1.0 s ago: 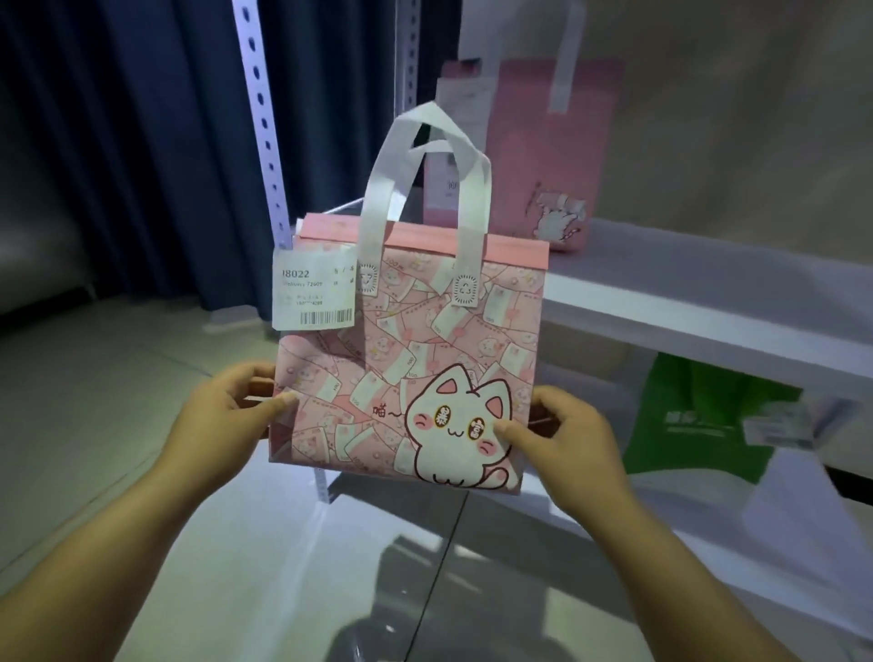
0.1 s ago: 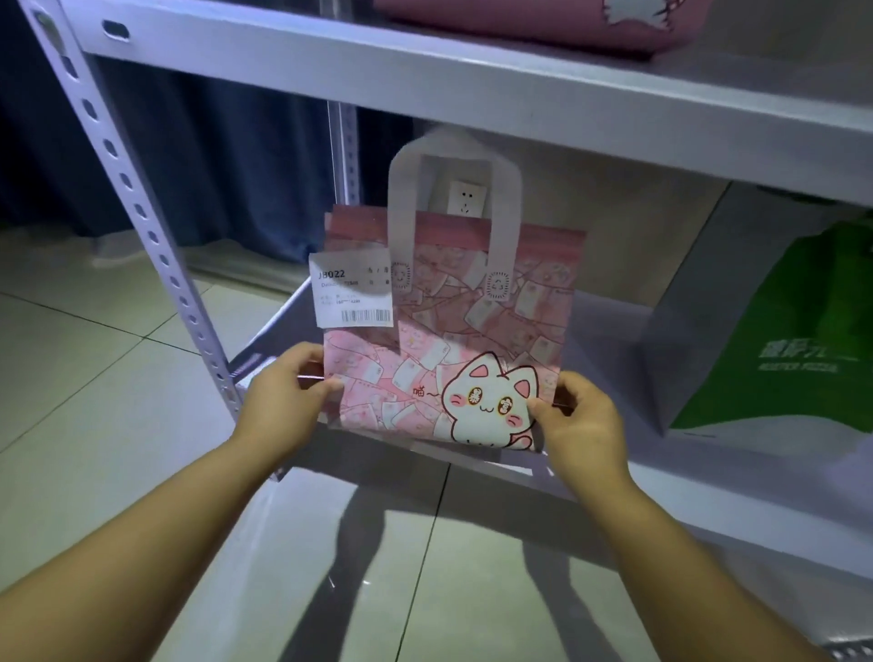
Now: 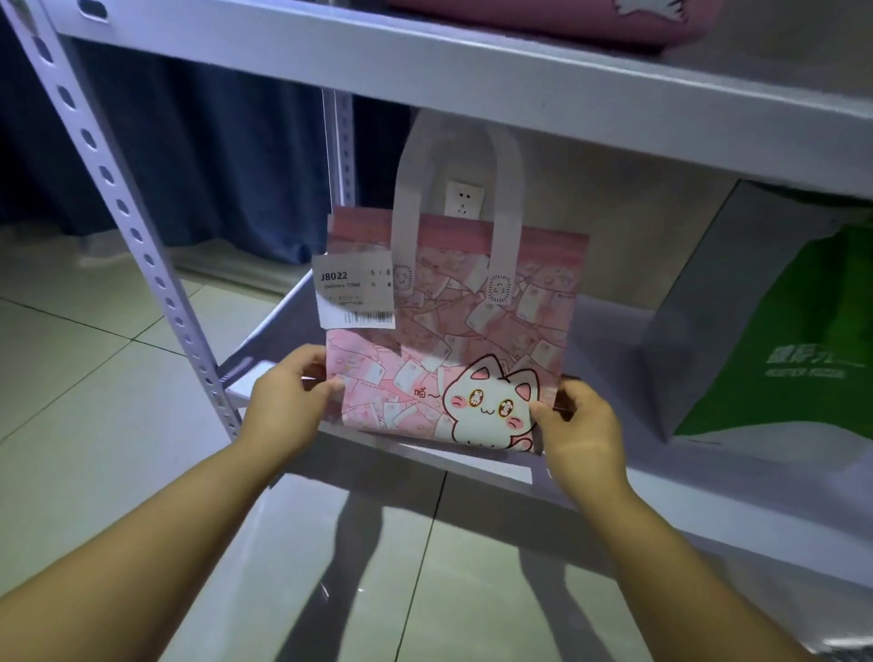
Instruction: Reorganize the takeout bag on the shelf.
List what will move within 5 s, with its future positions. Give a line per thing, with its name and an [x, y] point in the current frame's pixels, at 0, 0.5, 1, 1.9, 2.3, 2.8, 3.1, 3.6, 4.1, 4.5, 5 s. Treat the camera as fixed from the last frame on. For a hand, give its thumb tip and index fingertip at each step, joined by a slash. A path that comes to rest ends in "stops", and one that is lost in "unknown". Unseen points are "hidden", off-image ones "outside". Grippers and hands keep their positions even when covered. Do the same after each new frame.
pink patterned cat bag: [450, 334] [454, 316] [446, 317] stops
green Mister Pizza bag: [788, 334] [788, 334] [788, 334] [788, 334] [789, 338] [741, 357] [731, 354] [751, 385] stops
plain pink bag with long receipt: [559, 19] [559, 19] [559, 19] [559, 19] [559, 19] [559, 19] [559, 19] [559, 19] [559, 19] [559, 19] outside
left hand: [338, 379]/[346, 362] [348, 356]/[342, 330] [423, 392]/[414, 370] [728, 430]/[698, 397] [723, 432]/[716, 395] [664, 460]/[654, 426] [652, 467]/[633, 422] [758, 466]/[745, 452] outside outside outside
right hand: [537, 399]/[534, 396] [520, 383]/[518, 378] [617, 406]/[619, 401] outside [830, 461]/[853, 442] [799, 513]/[806, 479] [804, 519]/[827, 485] outside outside outside outside

